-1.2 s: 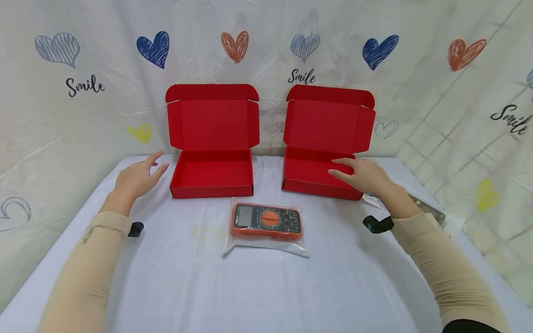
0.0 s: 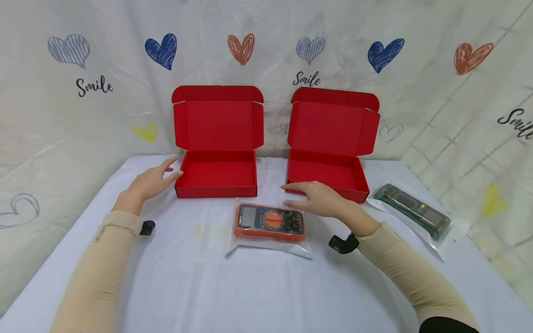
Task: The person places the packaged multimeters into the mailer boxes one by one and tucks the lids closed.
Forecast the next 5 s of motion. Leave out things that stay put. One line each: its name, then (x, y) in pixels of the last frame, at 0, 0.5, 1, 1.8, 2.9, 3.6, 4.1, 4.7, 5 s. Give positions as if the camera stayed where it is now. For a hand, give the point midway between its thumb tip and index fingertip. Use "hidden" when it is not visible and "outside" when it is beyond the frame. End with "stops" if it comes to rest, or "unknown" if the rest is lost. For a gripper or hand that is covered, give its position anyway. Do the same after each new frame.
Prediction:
orange multimeter in plastic bag: (270, 224) (270, 224) (270, 224) (270, 223) (270, 223) (271, 222) (275, 219) (270, 207) (266, 200)
left hand: (185, 165) (186, 167) (189, 168) (191, 171) (192, 176) stops
right hand: (291, 198) (276, 208) (266, 219) (264, 230) (263, 229) (266, 228) (270, 225) (266, 212) (262, 205)

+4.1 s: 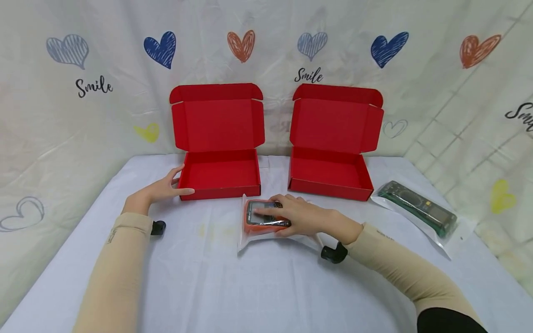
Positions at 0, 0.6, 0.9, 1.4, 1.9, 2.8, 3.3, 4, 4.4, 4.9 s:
orange multimeter in plastic bag: (278, 218) (273, 207) (269, 199) (261, 185) (252, 172) (238, 167) (231, 165) (224, 160) stops
right hand: (272, 225) (268, 211) (265, 204) (257, 189) (249, 175) (234, 170) (226, 168) (220, 165) (219, 166) (217, 168)

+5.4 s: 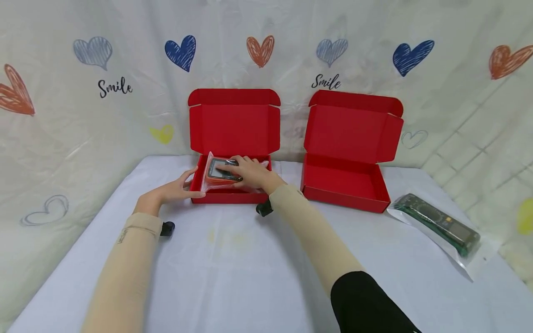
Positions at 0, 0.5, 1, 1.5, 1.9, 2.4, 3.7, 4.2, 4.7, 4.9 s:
right hand: (231, 178) (232, 180) (232, 184) (232, 185) (233, 186) (232, 184) (281, 143) (291, 140) (288, 142) (287, 142)

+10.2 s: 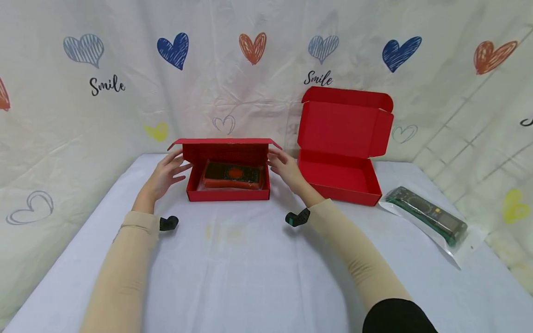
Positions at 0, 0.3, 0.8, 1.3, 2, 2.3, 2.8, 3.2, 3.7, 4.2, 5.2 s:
left hand: (189, 153) (191, 159) (187, 158) (189, 147) (197, 162) (199, 166) (204, 171) (205, 173) (213, 178) unknown
right hand: (275, 152) (276, 155) (276, 160) (283, 150) (271, 166) (270, 171) (267, 174) (265, 178) (264, 185) (263, 189) (263, 189)

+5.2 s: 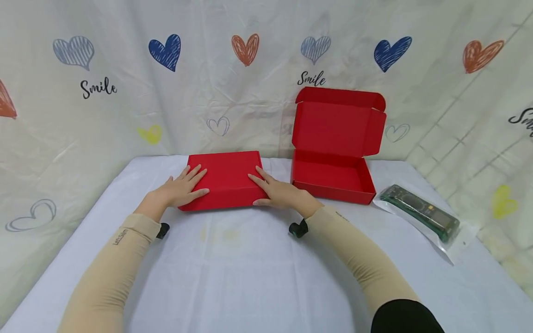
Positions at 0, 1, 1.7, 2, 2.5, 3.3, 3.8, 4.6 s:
right hand: (258, 190) (264, 191) (276, 193) (276, 195) (274, 199) stops

